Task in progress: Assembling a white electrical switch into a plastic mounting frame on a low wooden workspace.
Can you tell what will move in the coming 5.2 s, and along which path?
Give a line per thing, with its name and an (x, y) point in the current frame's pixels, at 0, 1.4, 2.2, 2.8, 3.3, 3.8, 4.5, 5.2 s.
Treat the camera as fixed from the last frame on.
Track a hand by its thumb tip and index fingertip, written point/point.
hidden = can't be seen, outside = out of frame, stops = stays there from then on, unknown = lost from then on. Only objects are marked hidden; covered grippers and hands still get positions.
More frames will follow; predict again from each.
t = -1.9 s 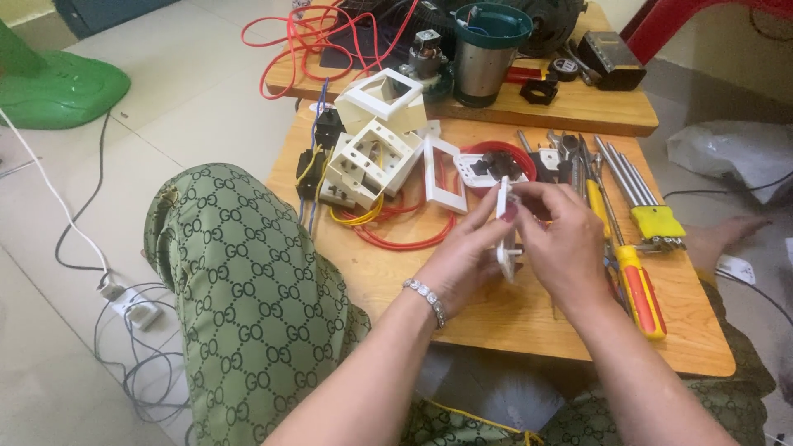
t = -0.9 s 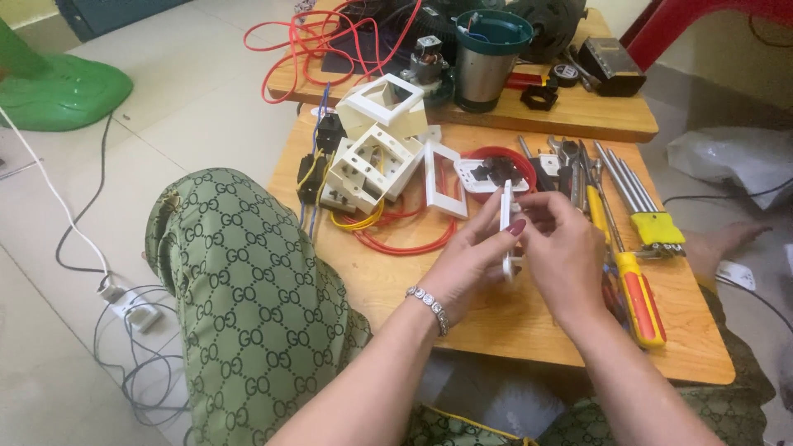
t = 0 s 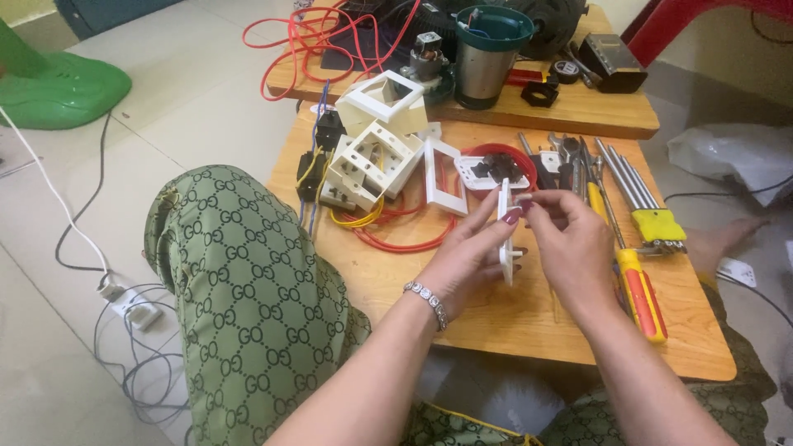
white plastic switch mounting plate: (506, 230) (488, 219) (478, 219) (481, 219) (456, 207) (476, 215) (483, 226) (463, 210)
left hand: (520, 211)/(500, 189) (467, 187)/(490, 196) (453, 194)/(475, 201) (461, 192)/(473, 196) (434, 184)/(449, 189) (474, 187)/(474, 187) (487, 200)/(485, 198) (445, 191)/(442, 183)
right hand: (532, 214)/(528, 203) (517, 214)/(513, 202) (491, 228)/(494, 223) (502, 221)/(500, 217) (471, 239)/(473, 233) (491, 225)/(494, 219) (502, 225)/(502, 219) (489, 236)/(481, 226)

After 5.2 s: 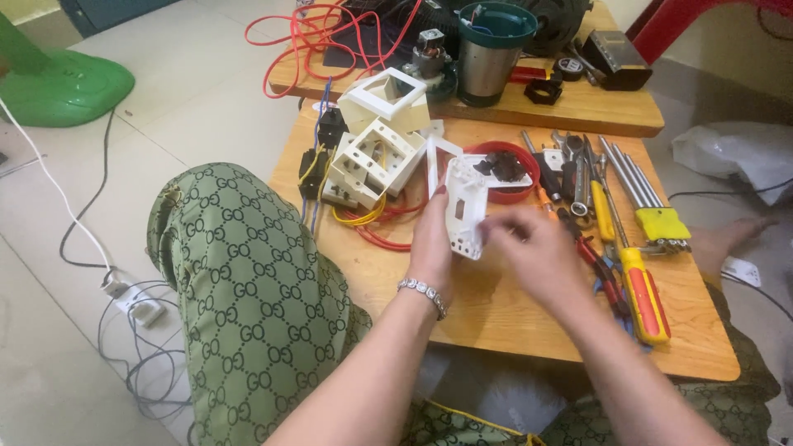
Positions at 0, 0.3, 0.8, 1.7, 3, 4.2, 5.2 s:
white plastic switch mounting plate: (466, 208) (483, 215) (477, 207) (475, 204) (490, 219) (488, 223) (480, 236)
left hand: (448, 189)/(445, 181) (462, 188)/(472, 189) (472, 186)/(472, 179) (467, 188)/(470, 179) (461, 191)/(485, 194) (477, 195)/(476, 197) (483, 208)/(478, 223)
right hand: (492, 234)/(484, 224) (527, 205)/(529, 192) (493, 229)/(490, 212) (496, 228)/(484, 217) (497, 208)/(489, 197) (483, 219)/(481, 216) (469, 255)/(462, 242)

